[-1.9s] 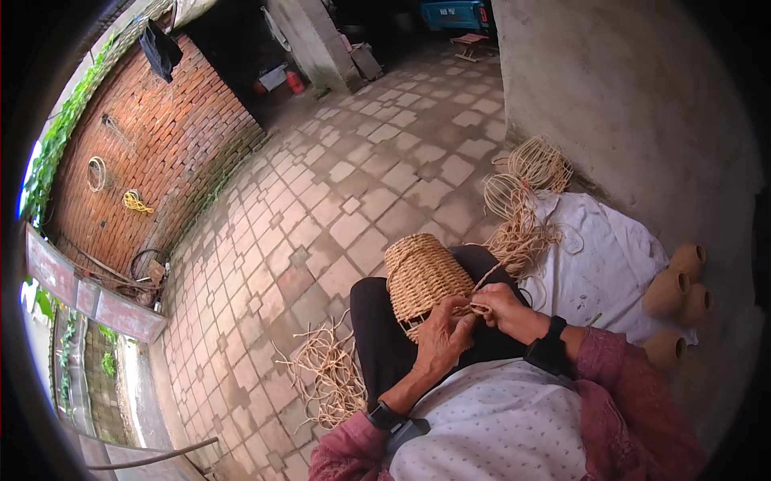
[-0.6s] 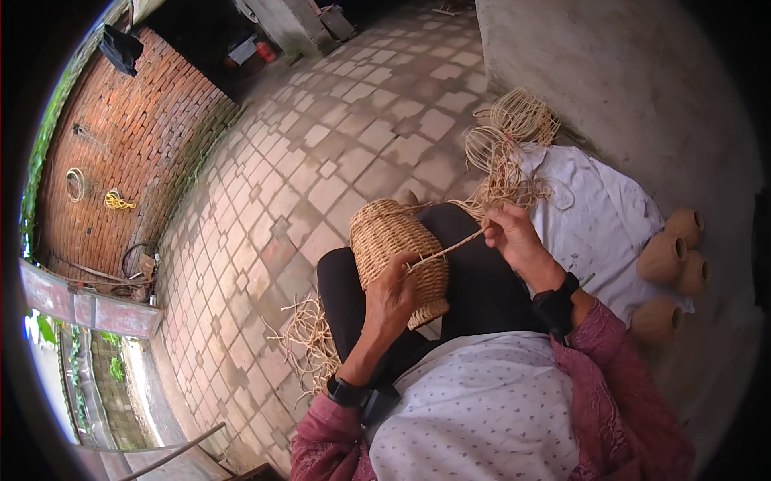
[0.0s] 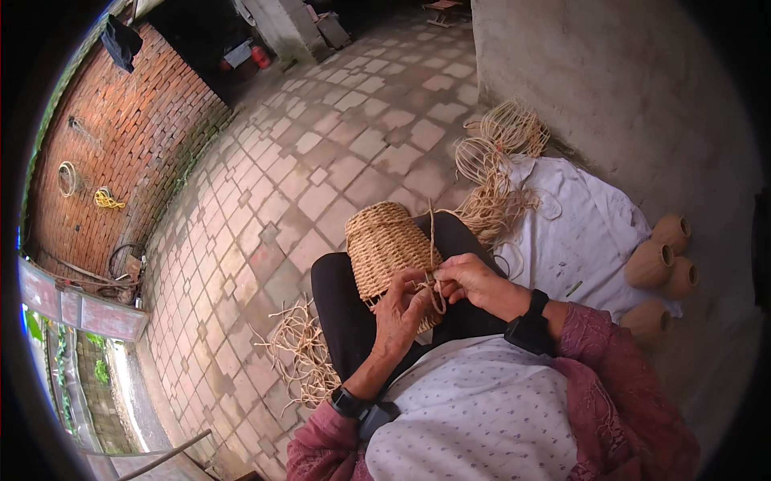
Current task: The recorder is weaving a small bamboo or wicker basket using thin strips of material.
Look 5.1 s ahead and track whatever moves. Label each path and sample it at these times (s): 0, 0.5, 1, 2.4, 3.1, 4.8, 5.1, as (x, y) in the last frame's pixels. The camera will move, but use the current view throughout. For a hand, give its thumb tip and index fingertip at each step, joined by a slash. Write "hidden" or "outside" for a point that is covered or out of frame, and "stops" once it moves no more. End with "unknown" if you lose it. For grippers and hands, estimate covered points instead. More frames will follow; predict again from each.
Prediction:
thin wicker weaving strand: (432, 272) (419, 287) (448, 252) (443, 259) (407, 268) (410, 258) (461, 224)
left hand: (424, 293)/(418, 275) (398, 284)/(394, 269) (385, 283)/(382, 268) (437, 278)/(433, 263) (391, 275)/(385, 262) (360, 270)/(354, 264) (362, 288)/(354, 282)
right hand: (435, 272)/(438, 275) (426, 267)/(432, 274) (486, 220)/(488, 230) (442, 258)/(444, 261) (421, 256)/(427, 261) (443, 249)/(444, 245) (544, 164)/(548, 165)

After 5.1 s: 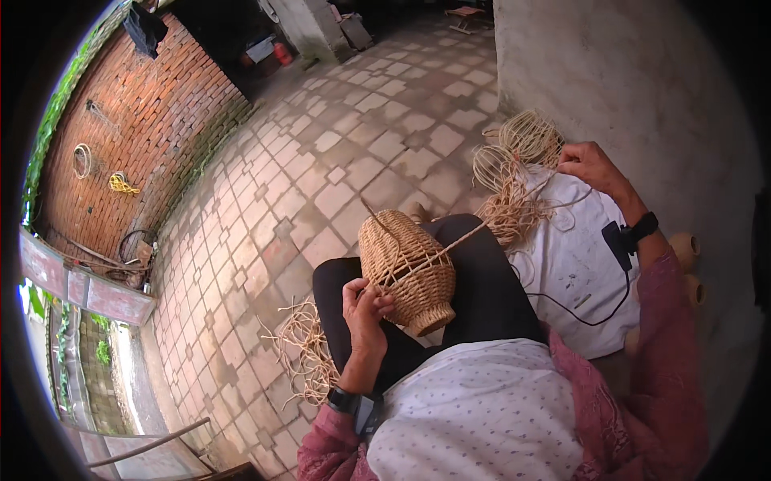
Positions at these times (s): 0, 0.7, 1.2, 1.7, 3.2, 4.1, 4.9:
small woven wicker basket: (407, 268) (410, 273) (412, 270) (410, 248) (407, 256) stops
thin wicker weaving strand: (475, 231) (434, 252) (446, 258) (440, 251) (461, 251) (438, 250) (441, 262)
left hand: (374, 287)/(367, 281) (386, 295)/(386, 287) (412, 284)/(412, 265) (400, 266)/(393, 259) (412, 282)/(409, 272) (406, 287)/(405, 272) (425, 285)/(426, 277)
right hand: (558, 176)/(561, 176) (454, 234)/(444, 243) (469, 243)/(468, 250) (465, 236)/(460, 239) (503, 229)/(502, 222) (461, 234)/(455, 239) (442, 259)/(450, 257)

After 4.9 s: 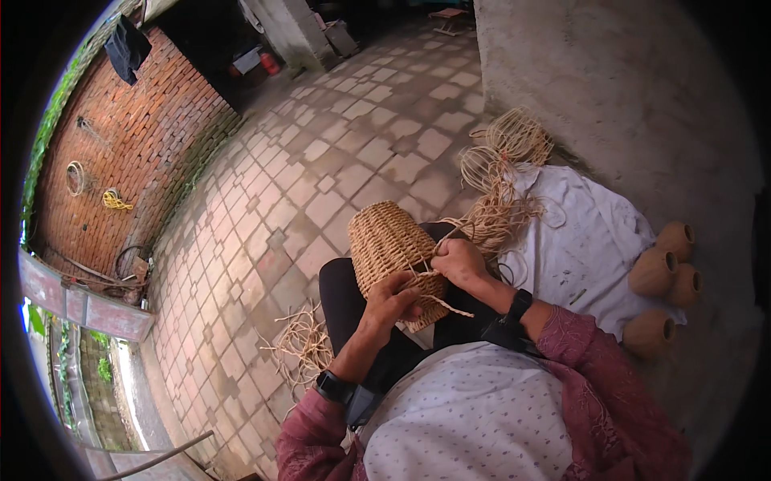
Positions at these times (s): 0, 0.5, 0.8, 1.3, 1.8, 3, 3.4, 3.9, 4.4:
thin wicker weaving strand: (432, 265) (438, 259) (457, 256) (446, 266) (440, 256) (463, 296) (453, 289) (415, 273) (456, 260)
left hand: (417, 289)/(418, 280) (394, 299)/(398, 292) (402, 281)/(401, 264) (423, 279)/(424, 261) (424, 282)/(423, 265) (420, 286)/(418, 267) (427, 290)/(421, 274) (390, 287)/(384, 279) (396, 282)/(392, 269)
right hand: (433, 262)/(442, 259) (460, 244)/(465, 246) (505, 230)/(503, 239) (451, 252)/(454, 257) (433, 266)/(438, 271) (453, 263)/(457, 268) (441, 277)/(446, 282) (430, 264)/(435, 268) (501, 234)/(501, 243)

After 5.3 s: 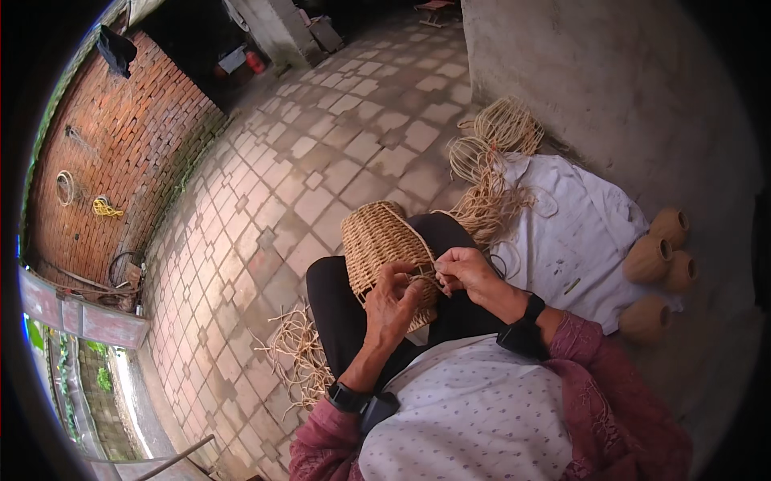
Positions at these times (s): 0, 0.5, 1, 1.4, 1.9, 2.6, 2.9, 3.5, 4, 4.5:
thin wicker weaving strand: (431, 263) (439, 266) (429, 249) (434, 247) (435, 238) (443, 265) (433, 261) (432, 257) (434, 262) (438, 264)
left hand: (417, 284)/(408, 271) (426, 288)/(416, 274) (368, 285)/(364, 279) (385, 276)/(383, 263) (402, 278)/(399, 260) (427, 298)/(421, 283) (415, 289)/(409, 281) (379, 282)/(375, 271) (411, 280)/(409, 262) (429, 293)/(423, 278)
right hand: (435, 263)/(439, 266) (430, 270)/(435, 276) (460, 223)/(464, 229) (475, 216)/(473, 222) (467, 222)/(467, 225) (436, 274)/(439, 276) (429, 265)/(433, 275) (467, 236)/(466, 246) (454, 241)/(453, 246) (436, 270)/(438, 272)

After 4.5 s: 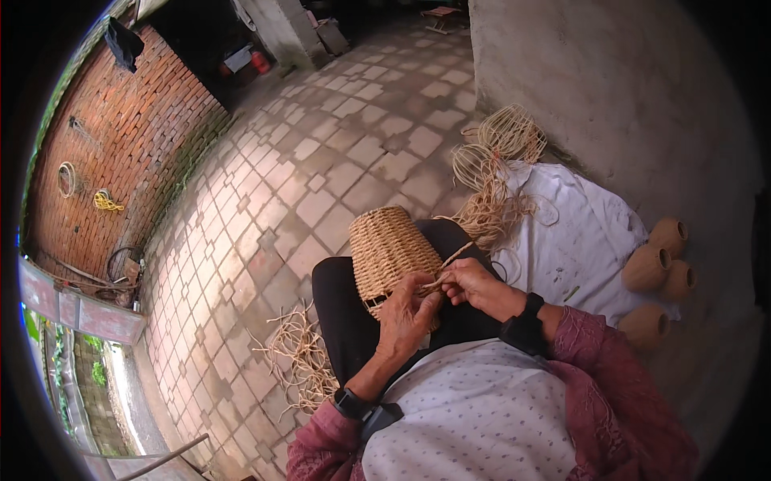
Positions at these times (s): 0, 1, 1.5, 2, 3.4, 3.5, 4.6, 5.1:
thin wicker weaving strand: (442, 269) (438, 268) (442, 265) (438, 266) (433, 274) (432, 274) (405, 280) (411, 283)
left hand: (433, 297)/(427, 282) (396, 291)/(392, 276) (420, 286)/(420, 263) (429, 297)/(419, 276) (418, 289)/(419, 269) (418, 288)/(418, 269) (377, 294)/(375, 290) (392, 291)/(387, 286)
right hand: (439, 275)/(441, 277) (462, 254)/(465, 262) (461, 250)/(461, 254) (435, 270)/(438, 272) (442, 265)/(449, 271) (438, 267)/(445, 272) (430, 270)/(431, 275) (435, 287)/(435, 280)

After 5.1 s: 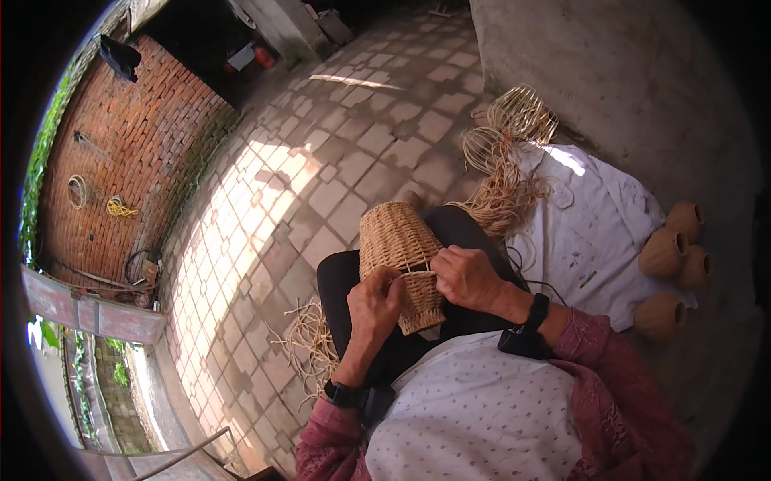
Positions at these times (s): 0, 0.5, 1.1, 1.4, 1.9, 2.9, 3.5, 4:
thin wicker weaving strand: (418, 273) (444, 256) (438, 240) (423, 253) (397, 266) (413, 272) (452, 261) (438, 264)
left hand: (398, 281)/(395, 276) (390, 290)/(386, 285) (424, 261)/(422, 254) (406, 263)/(403, 261) (386, 281)/(379, 283) (386, 281)/(384, 274) stops
right hand: (443, 277)/(442, 269) (488, 219)/(492, 214) (443, 228)/(434, 235) (434, 240)/(431, 241) (411, 262)/(410, 257) (432, 264)/(436, 267) (487, 246)/(493, 249) (468, 246)/(472, 254)

